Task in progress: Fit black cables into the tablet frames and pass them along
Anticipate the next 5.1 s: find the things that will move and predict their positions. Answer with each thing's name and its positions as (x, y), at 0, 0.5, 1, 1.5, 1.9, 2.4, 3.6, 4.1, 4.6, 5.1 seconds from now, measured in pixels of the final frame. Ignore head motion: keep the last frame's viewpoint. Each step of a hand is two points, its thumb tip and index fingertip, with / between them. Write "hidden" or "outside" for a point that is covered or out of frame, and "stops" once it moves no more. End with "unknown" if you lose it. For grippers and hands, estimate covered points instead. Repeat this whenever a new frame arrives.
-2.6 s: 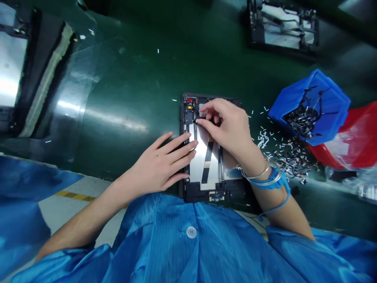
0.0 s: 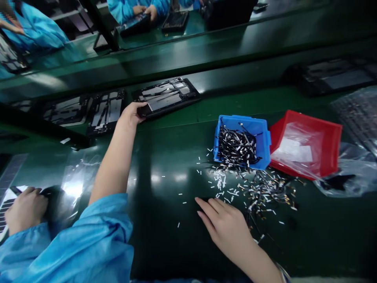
black tablet frame with silver panels: (168, 97) (152, 181) (190, 212) stops
thin black cable: hidden hidden hidden (249, 160) (198, 216) (193, 213) (206, 211) (199, 227) (204, 226) (166, 211)
left hand: (148, 105)/(146, 101) (148, 215)/(143, 205) outside (174, 236)/(182, 226) (193, 223)/(200, 213) (195, 220)/(203, 225) (201, 228)/(210, 209) (198, 235)/(210, 202) (205, 245)/(203, 191) (144, 236)/(151, 217)
right hand: (203, 207)/(195, 199) (214, 215)/(205, 218) (269, 168)/(261, 164) (254, 154)/(250, 157) (202, 213)/(202, 215) (195, 220)/(188, 217) (228, 218)/(217, 214) (204, 234)/(196, 234) (214, 223)/(203, 220) (164, 209)/(163, 205)

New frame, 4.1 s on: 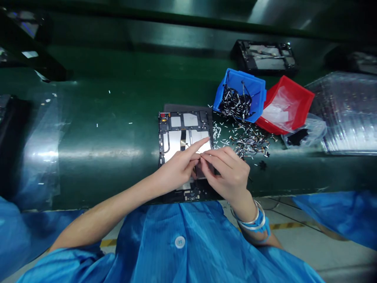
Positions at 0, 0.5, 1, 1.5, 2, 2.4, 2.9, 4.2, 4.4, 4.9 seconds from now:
thin black cable: (200, 156) (205, 155) (169, 146) (166, 151) (167, 150) (167, 151) (167, 150) (169, 145) (170, 146) (170, 142)
left hand: (197, 164)/(211, 139) (207, 164)/(204, 133) (144, 167)/(152, 152) (145, 170)/(155, 158) (145, 170)/(159, 158) (147, 169)/(160, 157) (147, 168)/(161, 158) (164, 172)/(171, 156) (163, 171)/(171, 157) (163, 171)/(169, 159)
right hand: (205, 159)/(198, 160) (214, 151)/(206, 149) (166, 144)/(165, 142) (161, 150)/(161, 144) (166, 147)/(163, 142) (166, 147)/(162, 143) (167, 146)/(163, 144) (170, 142)/(170, 145) (170, 142)/(170, 144) (171, 137)/(172, 140)

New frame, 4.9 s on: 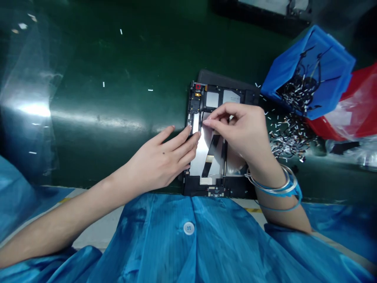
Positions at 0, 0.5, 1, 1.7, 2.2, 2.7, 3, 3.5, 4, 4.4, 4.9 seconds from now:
black tablet frame with silver panels: (218, 140) (217, 142) (219, 145) (202, 32) outside outside stops
black tablet frame with silver panels: (271, 8) (271, 8) (271, 8) (271, 8) (271, 8) outside outside (222, 147) stops
thin black cable: (201, 126) (200, 125) (200, 125) (144, 4) hidden hidden hidden hidden hidden hidden hidden
left hand: (190, 162)/(195, 147) (190, 162)/(196, 146) (187, 164)/(200, 142) (131, 93)/(116, 57) outside outside outside (210, 216)/(214, 196) (239, 198)/(249, 181) (224, 117)/(224, 116) (224, 125)/(224, 125)
right hand: (204, 120)/(206, 124) (228, 141)/(220, 127) (236, 136)/(233, 116) (270, 137)/(252, 115) (248, 136)/(236, 129) (250, 140)/(235, 135) (244, 141)/(232, 140) (342, 131)/(318, 130) (324, 105)/(313, 109) (304, 88)/(297, 89) (328, 66)/(327, 68)

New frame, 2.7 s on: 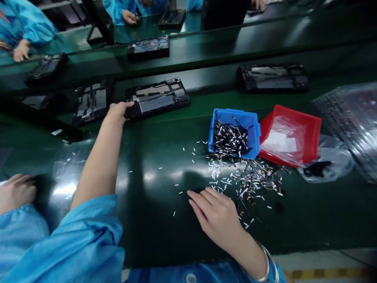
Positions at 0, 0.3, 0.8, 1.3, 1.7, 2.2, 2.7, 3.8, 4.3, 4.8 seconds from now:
black tablet frame with silver panels: (158, 97) (164, 108) (187, 201) stops
thin black cable: hidden hidden hidden hidden hidden (228, 137) (232, 134) (179, 200) (170, 203) (180, 191)
left hand: (137, 97)/(137, 96) (140, 117)/(138, 116) outside/(187, 262) (164, 265)/(179, 245) (163, 190)/(167, 187) (165, 195)/(169, 192) (166, 197)/(171, 196) (173, 211)/(174, 190) (171, 209)/(176, 204) (173, 206)/(178, 187)
right hand: (194, 198)/(187, 193) (194, 198)/(189, 197) (247, 181)/(238, 180) (242, 155)/(238, 158) (230, 142)/(228, 142) (229, 131)/(229, 133) (238, 134)/(232, 131) (175, 192)/(180, 194) (173, 204)/(167, 208) (192, 207)/(182, 203)

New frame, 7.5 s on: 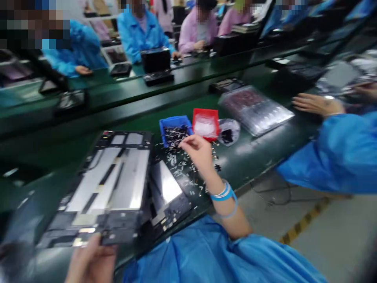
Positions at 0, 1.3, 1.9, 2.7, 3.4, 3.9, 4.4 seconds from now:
black tablet frame with silver panels: (106, 187) (132, 207) (134, 204) (132, 202) (135, 201) (136, 202) (142, 203)
thin black cable: hidden (124, 209) (126, 209) (128, 206) stops
left hand: (101, 241)/(103, 242) (116, 218)/(120, 202) (120, 217)/(122, 202) (123, 213)/(122, 199) (127, 213)/(122, 198) (126, 213)/(121, 199) (121, 229)/(120, 211)
right hand: (179, 144)/(180, 144) (123, 204)/(123, 205) (126, 203)/(124, 204) (128, 198)/(129, 199) (130, 197)/(129, 200) (137, 199)/(132, 198) (158, 185)/(157, 171)

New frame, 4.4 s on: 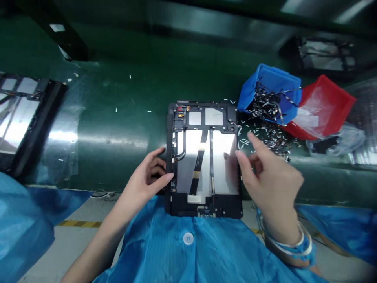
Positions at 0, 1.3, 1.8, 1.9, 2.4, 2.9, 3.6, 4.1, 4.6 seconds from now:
black tablet frame with silver panels: (204, 160) (174, 7) (174, 7) (174, 7) (174, 7) (174, 7) (174, 7) (174, 7) hidden
thin black cable: hidden (276, 100) (259, 123) (248, 131) (250, 141) (245, 143) (238, 149) (222, 138) (185, 141)
right hand: (232, 152)/(235, 134) (286, 97)/(276, 103) (259, 121)/(254, 125) (251, 129)/(244, 132) (260, 139)/(254, 139) (257, 148)/(251, 147) (275, 148)/(266, 134) (227, 131)/(225, 130) (185, 138)/(184, 132)

